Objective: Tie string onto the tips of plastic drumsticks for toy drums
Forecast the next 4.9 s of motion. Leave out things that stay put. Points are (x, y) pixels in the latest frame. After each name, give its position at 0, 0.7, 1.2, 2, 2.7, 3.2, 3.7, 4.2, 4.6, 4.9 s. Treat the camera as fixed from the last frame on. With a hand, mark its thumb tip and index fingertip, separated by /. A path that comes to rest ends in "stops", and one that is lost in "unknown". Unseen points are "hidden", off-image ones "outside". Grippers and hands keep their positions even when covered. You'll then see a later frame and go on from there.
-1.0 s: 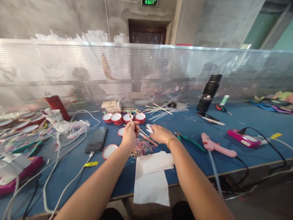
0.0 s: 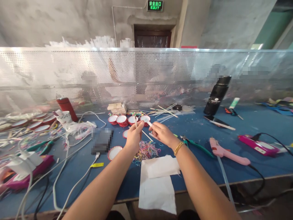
thin beige drumstick: (136, 123) (139, 124) (153, 125) (140, 127) (141, 122) stops
white marker with green end: (155, 127) (156, 121) (162, 120) (179, 114) (162, 114) (158, 125) (155, 127) stops
left hand: (145, 120)/(144, 123) (147, 121)/(144, 130) (156, 127)/(152, 136) (145, 133)/(143, 132) (146, 121)/(150, 126) (147, 122)/(148, 127) (150, 124)/(148, 131) stops

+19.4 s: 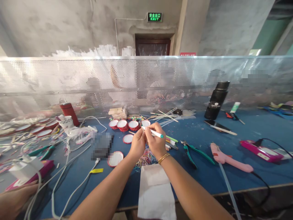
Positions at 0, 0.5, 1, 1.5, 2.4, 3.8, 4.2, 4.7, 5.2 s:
right hand: (147, 127)/(148, 132) (148, 127)/(149, 131) (148, 126)/(149, 131) (149, 126)/(150, 131) (149, 126)/(149, 125) (148, 126)/(150, 129) stops

